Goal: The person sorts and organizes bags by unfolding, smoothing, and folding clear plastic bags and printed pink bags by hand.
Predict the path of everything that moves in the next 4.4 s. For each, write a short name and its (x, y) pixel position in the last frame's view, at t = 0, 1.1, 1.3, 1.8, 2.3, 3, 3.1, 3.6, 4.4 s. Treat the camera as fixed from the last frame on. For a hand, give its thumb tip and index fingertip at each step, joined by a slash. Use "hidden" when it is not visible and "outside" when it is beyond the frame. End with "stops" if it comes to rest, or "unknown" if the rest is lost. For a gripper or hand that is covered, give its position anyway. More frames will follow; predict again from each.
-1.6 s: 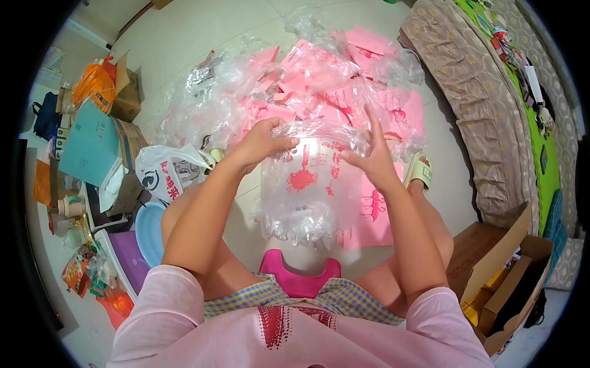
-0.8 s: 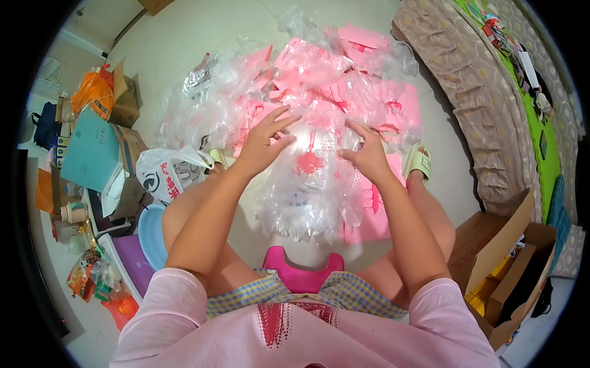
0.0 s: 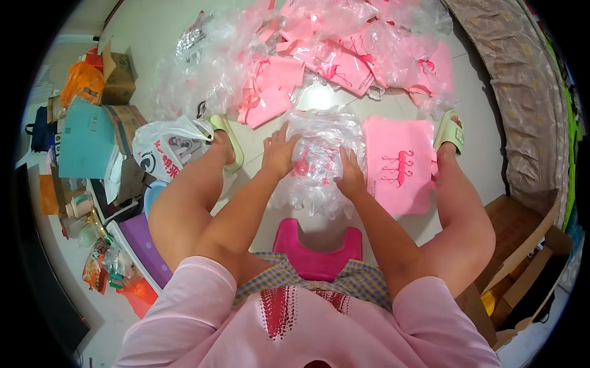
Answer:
pink flamingo bag: (265, 107) (265, 107) (265, 107) (265, 107) (265, 107) (266, 94) (274, 98) (330, 133) (357, 185)
left hand: (291, 158)/(297, 134) (296, 170)/(304, 134) (297, 167)/(298, 131) (300, 194)/(302, 154) (284, 131)/(284, 122) (269, 99)/(264, 93) (271, 92)/(265, 91) (281, 139)/(276, 103) (355, 167)/(364, 120)
right hand: (338, 177)/(344, 147) (339, 155)/(327, 136) (336, 145)/(324, 125) (336, 165)/(324, 143) (323, 160)/(319, 155) (303, 144)/(301, 137) (298, 133)/(301, 123) (385, 115)/(382, 76) (428, 100)/(422, 92)

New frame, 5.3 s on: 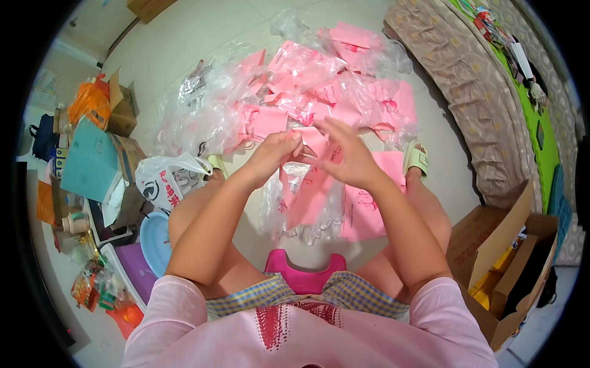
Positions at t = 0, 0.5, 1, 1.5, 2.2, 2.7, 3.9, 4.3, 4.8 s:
pink flamingo bag: (312, 179) (348, 158) (355, 169) (326, 177) (339, 175) (368, 204) (374, 190) (369, 184) (369, 184)
left hand: (298, 128)/(295, 150) (242, 110)/(241, 108) (315, 163)/(320, 166) (287, 116)/(249, 80) (312, 162)/(303, 151) (344, 188)/(341, 193) (353, 183)/(352, 171) (309, 189)/(297, 173) (249, 174)/(247, 172)
right hand: (324, 153)/(319, 127) (355, 132)/(353, 131) (378, 141)/(362, 135) (363, 145)/(350, 147) (367, 149)/(365, 145) (396, 200)/(399, 194) (398, 194)/(401, 189) (303, 172)/(303, 170) (249, 159)/(246, 158)

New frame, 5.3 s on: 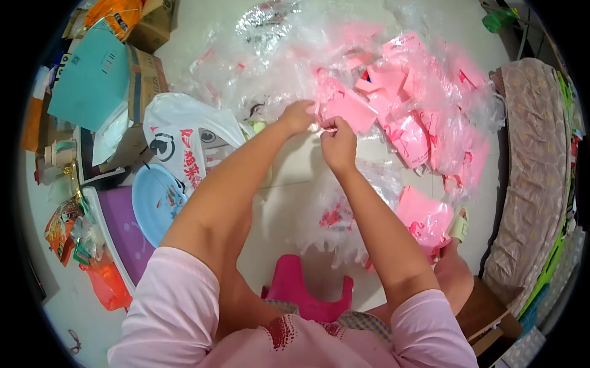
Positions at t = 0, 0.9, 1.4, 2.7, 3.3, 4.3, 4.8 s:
clear plastic bag with dark logo: (278, 92) (420, 236) (414, 254) (435, 229) (455, 232) (411, 199) (446, 201)
left hand: (316, 117)/(313, 100) (462, 273)/(497, 238) (438, 256)/(467, 202) (451, 192)/(445, 156) (435, 229)/(456, 196) (443, 204)/(439, 186) (447, 272)/(464, 220)
right hand: (328, 130)/(327, 124) (478, 236)/(480, 214) (492, 233)/(481, 236) (501, 239)/(505, 215) (501, 239)/(511, 219) (478, 239)/(483, 229) (493, 230)/(488, 226)

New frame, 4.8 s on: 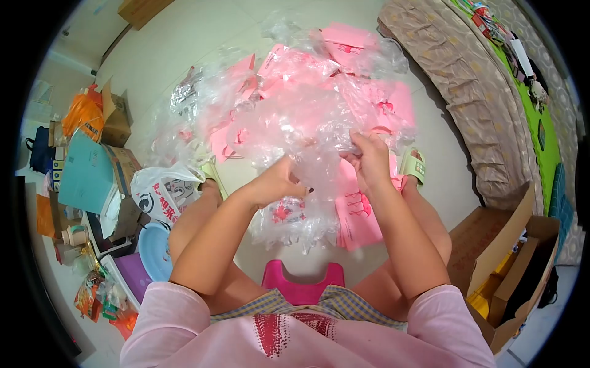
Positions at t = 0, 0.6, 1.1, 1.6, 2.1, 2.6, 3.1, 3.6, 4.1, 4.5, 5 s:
clear plastic bag with dark logo: (300, 138) (318, 147) (305, 151) (301, 141) (327, 137) (319, 155) (298, 184) (298, 184) (312, 177) (316, 178) (304, 180)
left hand: (312, 182)/(311, 139) (285, 151)/(288, 136) (255, 121)/(261, 127) (247, 111)/(254, 118) (247, 132)/(247, 125) (257, 128)/(250, 93) (287, 132)/(294, 137) (278, 151)/(276, 119) (263, 140)/(271, 114) (284, 151)/(281, 128) (292, 151)/(289, 143)
right hand: (355, 129)/(353, 131) (363, 131)/(365, 123) (363, 127)/(356, 129) (358, 129)/(360, 111) (405, 117)/(405, 115) (364, 125)/(368, 130) (314, 161)/(321, 146) (322, 163)/(330, 146) (352, 127)/(354, 140) (352, 119)/(351, 140) (325, 158)/(327, 142)

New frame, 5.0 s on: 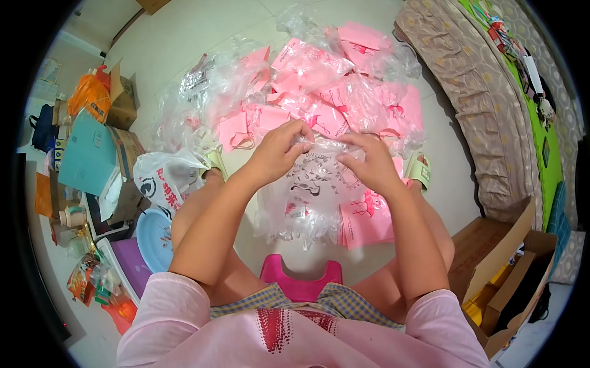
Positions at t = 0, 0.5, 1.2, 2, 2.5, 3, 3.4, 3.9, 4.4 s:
clear plastic bag with dark logo: (318, 175) (319, 175) (328, 176) (317, 175) (321, 158) (314, 161) (311, 160) (306, 156) (304, 155)
left hand: (308, 144)/(306, 136) (313, 142)/(303, 140) (307, 164)/(305, 150) (305, 133)/(304, 129) (303, 128)/(301, 120) (302, 124)/(299, 122) (266, 107)/(266, 105) (248, 102)/(246, 100) (236, 100)/(236, 100)
right hand: (340, 154)/(343, 139) (337, 152)/(347, 151) (346, 158)/(350, 139) (342, 144)/(350, 128) (343, 142)/(355, 136) (319, 164)/(325, 137) (338, 147)/(344, 138) (328, 166)/(331, 147) (343, 148)/(345, 142)

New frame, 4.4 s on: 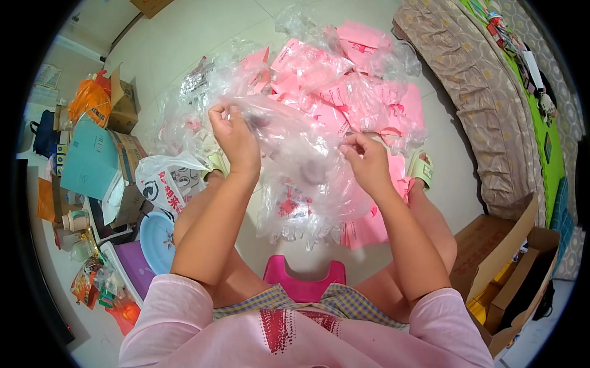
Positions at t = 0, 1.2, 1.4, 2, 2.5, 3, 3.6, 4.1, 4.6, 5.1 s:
clear plastic bag with dark logo: (304, 156) (295, 165) (303, 154) (303, 134) (326, 128) (340, 123) (352, 116) (353, 124) (336, 138) (324, 129)
left hand: (235, 103)/(235, 102) (222, 105)/(225, 104) (227, 100)/(229, 102) (224, 88)/(226, 92) (324, 152)/(336, 188) (332, 170)/(315, 138) (339, 176)/(334, 150) (331, 198)/(333, 159) (296, 123)/(322, 127) (263, 123)/(273, 119)
right hand: (343, 148)/(345, 142) (322, 178)/(330, 163) (345, 155)/(351, 152) (367, 125)/(361, 135) (370, 122)/(349, 124) (357, 131)/(347, 129) (372, 127)/(362, 119) (369, 129)/(362, 124) (378, 129)/(370, 128) (366, 127)/(356, 130)

